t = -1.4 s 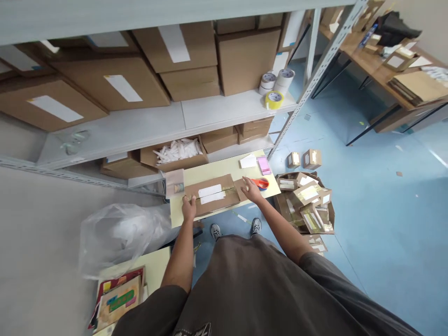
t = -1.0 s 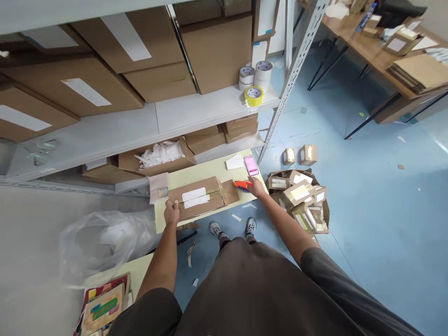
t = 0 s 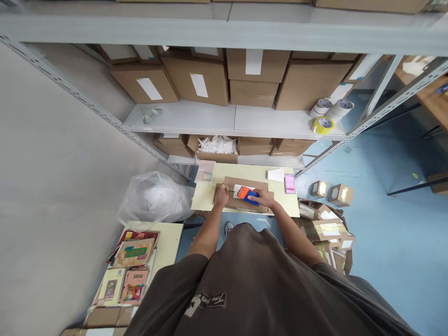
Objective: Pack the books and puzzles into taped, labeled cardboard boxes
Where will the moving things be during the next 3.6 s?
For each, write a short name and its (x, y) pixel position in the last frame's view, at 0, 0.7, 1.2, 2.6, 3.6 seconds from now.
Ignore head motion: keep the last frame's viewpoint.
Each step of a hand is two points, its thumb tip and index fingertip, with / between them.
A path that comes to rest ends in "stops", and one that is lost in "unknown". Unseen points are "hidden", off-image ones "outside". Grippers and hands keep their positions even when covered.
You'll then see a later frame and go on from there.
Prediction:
left hand: (226, 187)/(225, 185) (240, 189)/(242, 192) (246, 194)/(246, 194) (219, 185)/(221, 184) (222, 191)/(220, 190)
right hand: (248, 198)/(252, 198) (249, 199)/(254, 199) (254, 205)/(257, 204) (256, 198)/(262, 196) (252, 197)/(255, 194)

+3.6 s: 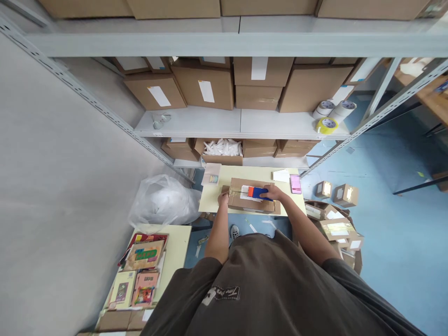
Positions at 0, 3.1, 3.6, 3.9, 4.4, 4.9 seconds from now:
cardboard box with white labels: (252, 196) (251, 183) (251, 174) (253, 181) stops
orange and blue tape dispenser: (258, 193) (295, 204) stops
left hand: (230, 191)/(228, 190) (236, 190)/(230, 182) (235, 191)/(228, 180) (243, 197)/(234, 189) (240, 183)/(238, 177) (234, 181)/(233, 188)
right hand: (260, 196)/(263, 194) (269, 191)/(271, 184) (272, 192)/(273, 183) unknown

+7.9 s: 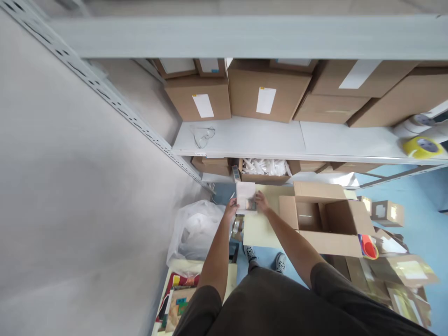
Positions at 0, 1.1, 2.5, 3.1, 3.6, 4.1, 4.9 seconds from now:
cardboard box with white labels: (325, 217) (325, 217) (323, 217) (323, 212) (310, 206) (306, 206) (300, 206)
orange and blue tape dispenser: (368, 246) (368, 246) (368, 246) (368, 246) (368, 246) (368, 246) (362, 229)
pale pink book: (246, 196) (351, 215) (345, 226) (345, 226) hidden hidden hidden
left hand: (241, 204)/(238, 198) (341, 227)/(333, 221) (299, 249)/(301, 220) (304, 224)/(298, 221) (289, 219)/(279, 206) (293, 187)/(283, 181) (288, 200)/(279, 190)
right hand: (252, 197)/(253, 188) (349, 204)/(340, 196) (371, 224)/(359, 214) (359, 236)/(348, 223) (334, 223)/(344, 208) (328, 215)/(341, 198) (372, 233)/(375, 220)

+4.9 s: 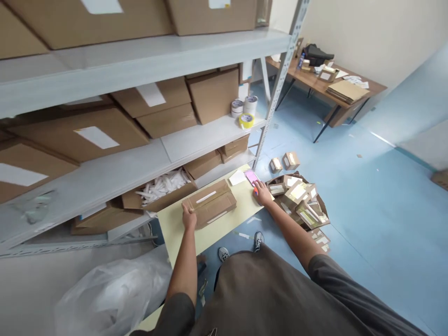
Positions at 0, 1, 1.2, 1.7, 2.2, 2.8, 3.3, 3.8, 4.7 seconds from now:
cardboard box with white labels: (210, 203) (221, 204) (223, 204) (226, 204) (224, 205) (224, 205) (224, 205) (226, 204) (230, 202)
orange and blue tape dispenser: (256, 190) (263, 192) (253, 188) (223, 202) (223, 200) (228, 194) (232, 194) (231, 196) (267, 182)
left hand: (192, 208)/(182, 204) (202, 209)/(194, 204) (204, 208)/(194, 204) (204, 208)/(195, 205) (209, 202)/(213, 205) (201, 204)/(204, 206) (188, 213)/(192, 216) unknown
right hand: (253, 192)/(253, 181) (263, 197)/(263, 194) (254, 194)/(255, 193) (221, 209)/(226, 203) (224, 208)/(229, 202) (225, 199)/(234, 195) (227, 198)/(237, 194) (227, 200)/(235, 196) (262, 186)/(272, 181)

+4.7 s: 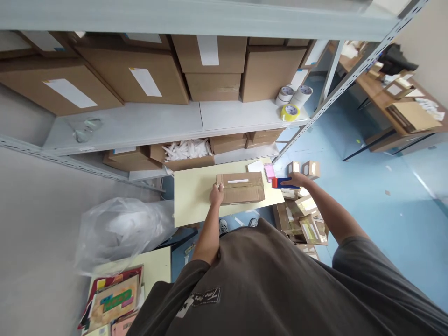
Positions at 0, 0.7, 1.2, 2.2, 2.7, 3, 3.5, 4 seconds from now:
cardboard box with white labels: (241, 188) (213, 189) (232, 186) (220, 186) (226, 189) (246, 188) (239, 186) (218, 186)
orange and blue tape dispenser: (283, 183) (213, 182) (232, 179) (228, 180) (225, 185) (256, 186) (283, 183) (224, 181)
left hand: (221, 184)/(218, 184) (189, 183)/(194, 185) (216, 178)/(219, 179) (189, 181)/(191, 184) (207, 184)/(207, 187) (227, 182)/(224, 184) (221, 181)/(221, 184) (196, 179)/(198, 182)
right hand: (279, 184)/(290, 184) (205, 183)/(218, 179) (226, 181)/(236, 176) (225, 180)/(235, 180) (221, 186)/(229, 180) (256, 187)/(263, 185) (281, 183)/(290, 185) (220, 180)/(231, 178)

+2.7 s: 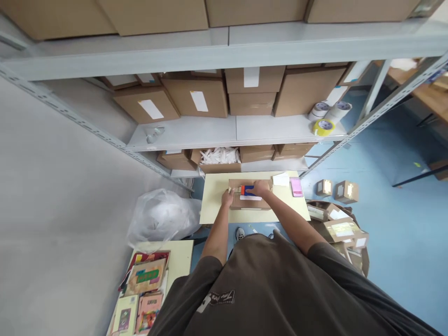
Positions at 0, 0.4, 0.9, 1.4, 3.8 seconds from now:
cardboard box with white labels: (250, 194) (269, 197) (263, 193) (243, 190) (261, 181)
orange and blue tape dispenser: (249, 190) (280, 196) (311, 197) (249, 185) (287, 201)
left hand: (234, 187)/(233, 190) (252, 188)/(249, 190) (247, 186)/(246, 189) (225, 180)/(226, 184) (250, 186)/(245, 179)
right hand: (246, 190)/(254, 186) (280, 196)/(289, 196) (308, 196)/(318, 200) (247, 184)/(257, 183) (273, 190)/(272, 186)

